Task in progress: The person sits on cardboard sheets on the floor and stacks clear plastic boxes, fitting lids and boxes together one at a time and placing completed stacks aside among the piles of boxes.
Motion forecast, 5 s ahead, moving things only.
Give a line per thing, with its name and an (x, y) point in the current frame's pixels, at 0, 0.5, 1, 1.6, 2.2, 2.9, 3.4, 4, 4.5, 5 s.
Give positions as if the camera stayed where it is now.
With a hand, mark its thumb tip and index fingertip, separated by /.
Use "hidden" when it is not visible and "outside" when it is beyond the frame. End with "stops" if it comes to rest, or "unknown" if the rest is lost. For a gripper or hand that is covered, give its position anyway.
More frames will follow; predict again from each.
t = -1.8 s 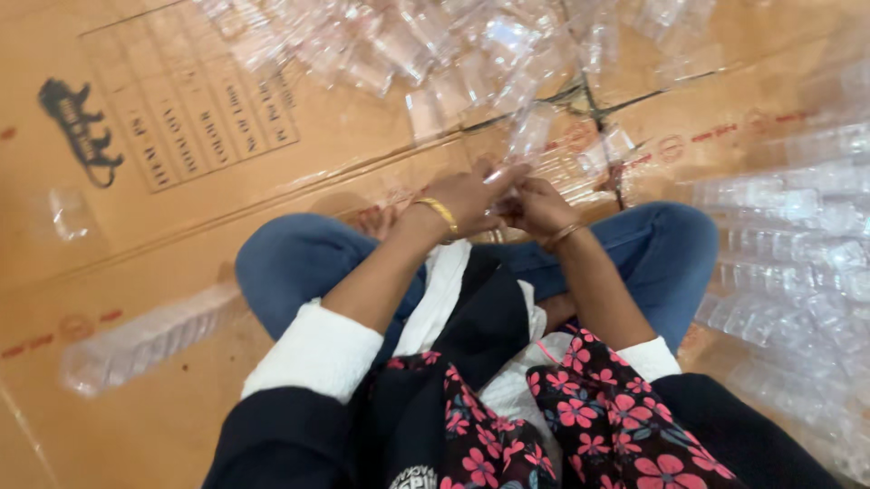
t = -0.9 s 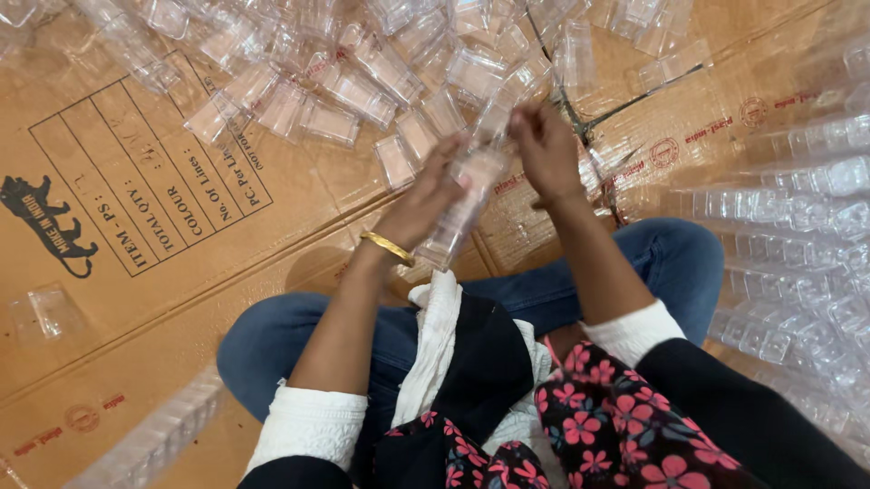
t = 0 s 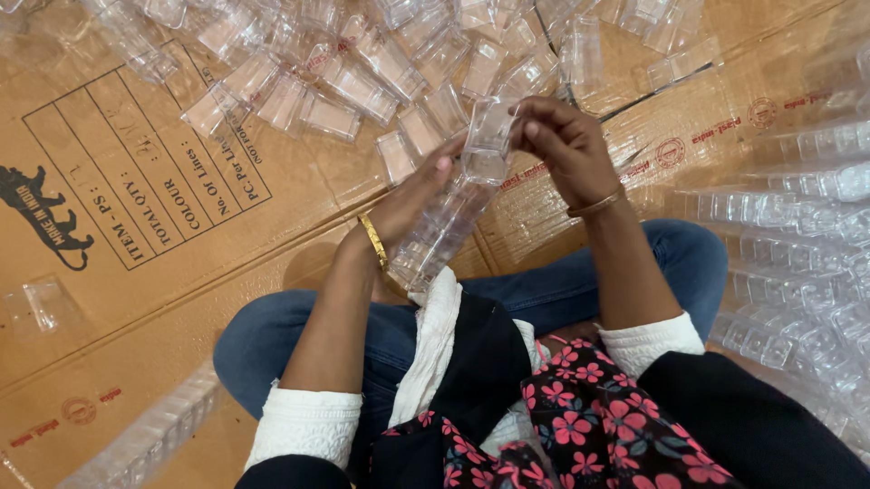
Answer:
stack of clear plastic boxes: (442, 228) (441, 209) (449, 197) (522, 176) (648, 129) (817, 127) stops
stack of clear plastic boxes: hidden hidden hidden hidden hidden hidden (421, 125) (475, 181) (447, 181) (426, 176)
left hand: (445, 158)/(457, 136) (434, 146)/(453, 118) (428, 145)/(450, 109) (411, 135)/(442, 124) (409, 138)/(425, 126) (401, 105)/(405, 88) (438, 161)/(413, 105) (488, 201)/(474, 143) (464, 143)/(470, 99) (402, 91)/(436, 92)
right hand: (534, 128)/(524, 113) (516, 171)/(500, 124) (486, 200)/(499, 146) (522, 208)/(485, 159) (636, 159)/(616, 128) (661, 125)/(705, 120) (483, 154)/(497, 117) (517, 138)/(532, 122) (485, 115)/(476, 111) (556, 50)/(561, 44)

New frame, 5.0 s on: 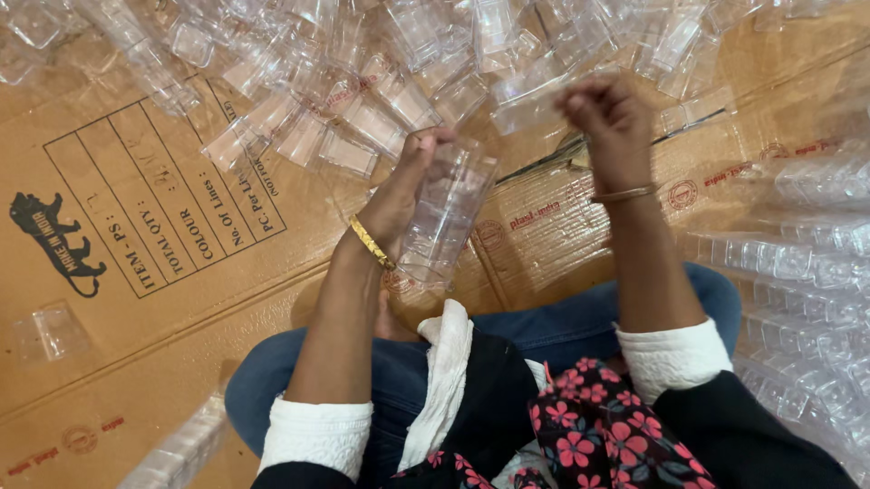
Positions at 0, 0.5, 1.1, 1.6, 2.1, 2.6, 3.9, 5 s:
stack of clear plastic boxes: (443, 217) (442, 173) (430, 140) (432, 137) (423, 151) (420, 157) (578, 132) (599, 169)
small clear plastic box: hidden hidden hidden hidden hidden hidden (430, 176) (240, 271)
left hand: (424, 137)/(455, 135) (416, 119)/(417, 77) (390, 107)/(367, 57) (387, 104)/(347, 51) (369, 109)/(393, 60) (371, 107)/(375, 71) (471, 156)/(458, 92) (323, 219)/(314, 215)
right hand: (574, 97)/(579, 91) (491, 210)/(470, 165) (480, 226)/(472, 186) (459, 229)/(503, 180) (459, 244)/(493, 201) (514, 198)/(524, 151) (590, 135)/(649, 79) (589, 183)/(673, 139)

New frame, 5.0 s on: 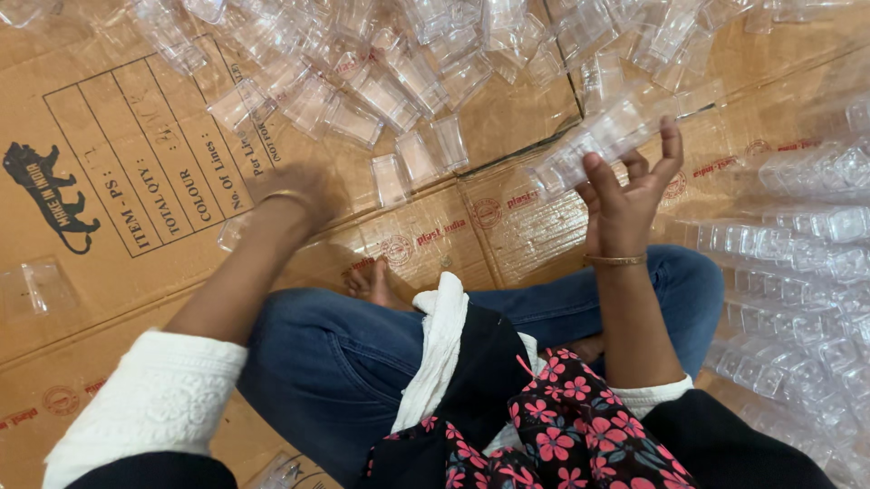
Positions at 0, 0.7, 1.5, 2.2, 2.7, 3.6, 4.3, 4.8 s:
stack of clear plastic boxes: (598, 143) (586, 134) (518, 136) (503, 143) (706, 163) (824, 145) stops
left hand: (323, 192)/(313, 189) (468, 185)/(442, 147) (451, 156)/(460, 128) (409, 120)/(454, 139) (498, 178)/(484, 127) (422, 163)/(416, 111) (453, 150)/(452, 103) (503, 162)/(491, 115)
right hand: (586, 161)/(667, 122) (601, 153)/(647, 120) (578, 152)/(604, 120) (570, 145)/(598, 114) (657, 155)/(684, 156) (663, 91)/(686, 47) (589, 141)/(601, 99) (517, 158)/(504, 159)

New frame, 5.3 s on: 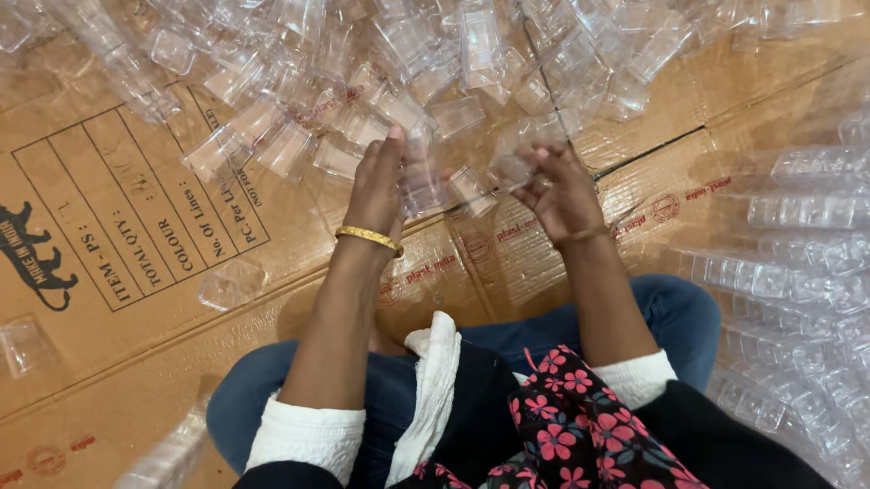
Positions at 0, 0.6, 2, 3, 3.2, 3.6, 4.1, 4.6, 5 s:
stack of clear plastic boxes: (420, 183) (440, 202) (430, 222) (419, 233) (433, 246) (443, 233) (434, 244) stops
small clear plastic box: (523, 156) (515, 164) hidden (518, 186) (508, 192) (501, 196) (492, 198) (494, 211) (493, 215)
left hand: (393, 130)/(410, 149) (446, 158)/(432, 155) (452, 178)/(439, 159) (438, 195)/(428, 190) (463, 208)/(449, 204) (482, 214)/(455, 200) (470, 211)/(445, 205) (468, 205)/(447, 215) (476, 224)/(452, 213)
right hand: (541, 156)/(538, 148) (546, 163)/(532, 166) (515, 185)/(507, 168) (525, 195)/(521, 187) (522, 195)/(519, 187) (510, 205)/(504, 195) (505, 231)/(517, 159) (512, 232)/(508, 191) (516, 215)/(501, 195)

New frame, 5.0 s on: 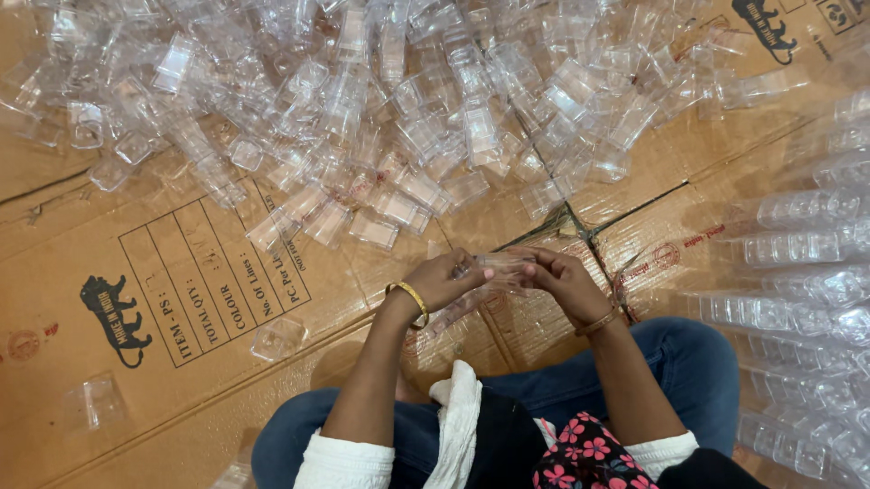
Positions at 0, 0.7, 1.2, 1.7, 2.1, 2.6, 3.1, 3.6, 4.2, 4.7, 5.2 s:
stack of clear plastic boxes: (455, 302) (439, 290) (427, 300) (451, 300) (464, 294) (479, 287) (493, 280) (480, 250) (457, 309) (447, 292) (448, 309)
small clear plastic box: (504, 269) (520, 249) (529, 250) (504, 269) hidden hidden hidden hidden hidden hidden hidden
small clear plastic box: (546, 194) (546, 194) (546, 194) (546, 194) (546, 194) (546, 194) (546, 194) (546, 194) (546, 194) (566, 205) (547, 243)
left hand: (488, 276)/(468, 270) (467, 252)/(448, 258) (456, 259)/(451, 256) (485, 270)/(469, 260) (498, 293)/(475, 265) (497, 299)/(477, 269) (503, 298)/(477, 266) (487, 266)/(467, 234) (488, 271)/(479, 243) (465, 244)/(455, 247) (474, 264)/(470, 250)
right hand: (525, 268)/(511, 252) (552, 252)/(525, 236) (567, 255)/(523, 235) (533, 270)/(517, 240) (485, 275)/(487, 262) (492, 278)/(502, 273) (508, 265)/(515, 269) (526, 254)/(516, 245) (507, 279)/(498, 264) (578, 215)/(582, 215) (543, 247)/(540, 243)

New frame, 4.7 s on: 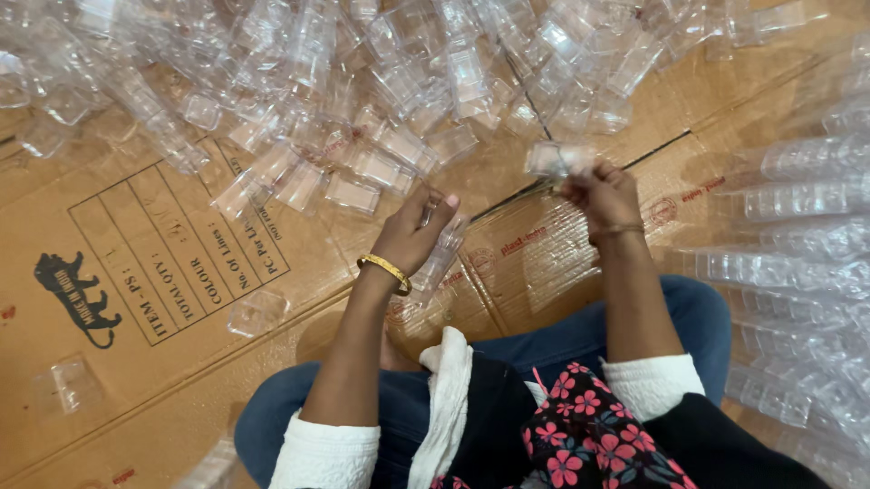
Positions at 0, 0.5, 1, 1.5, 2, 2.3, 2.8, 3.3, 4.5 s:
stack of clear plastic boxes: (435, 258) (436, 275) (462, 263) (446, 252) (447, 263) (450, 262) (456, 272) (406, 228) (411, 251)
small clear plastic box: (560, 160) (540, 202) (482, 231) hidden hidden hidden hidden hidden hidden
small clear plastic box: hidden hidden hidden (558, 162) (542, 190) (541, 203) (553, 207) (521, 190) (502, 182)
left hand: (452, 207)/(442, 209) (463, 227)/(459, 212) (488, 222)/(477, 198) (456, 196)/(456, 174) (468, 206)/(470, 186) (473, 208)/(476, 186) (479, 215)/(495, 210) (384, 154)/(421, 154) (418, 194)/(423, 191)
right hand: (572, 170)/(576, 170) (535, 206)/(532, 202) (501, 215)/(493, 213) (580, 159)/(578, 158) (548, 193)/(540, 190) (545, 193)/(538, 185) (554, 187)/(550, 173) (530, 180)/(526, 172) (517, 204)/(521, 162)

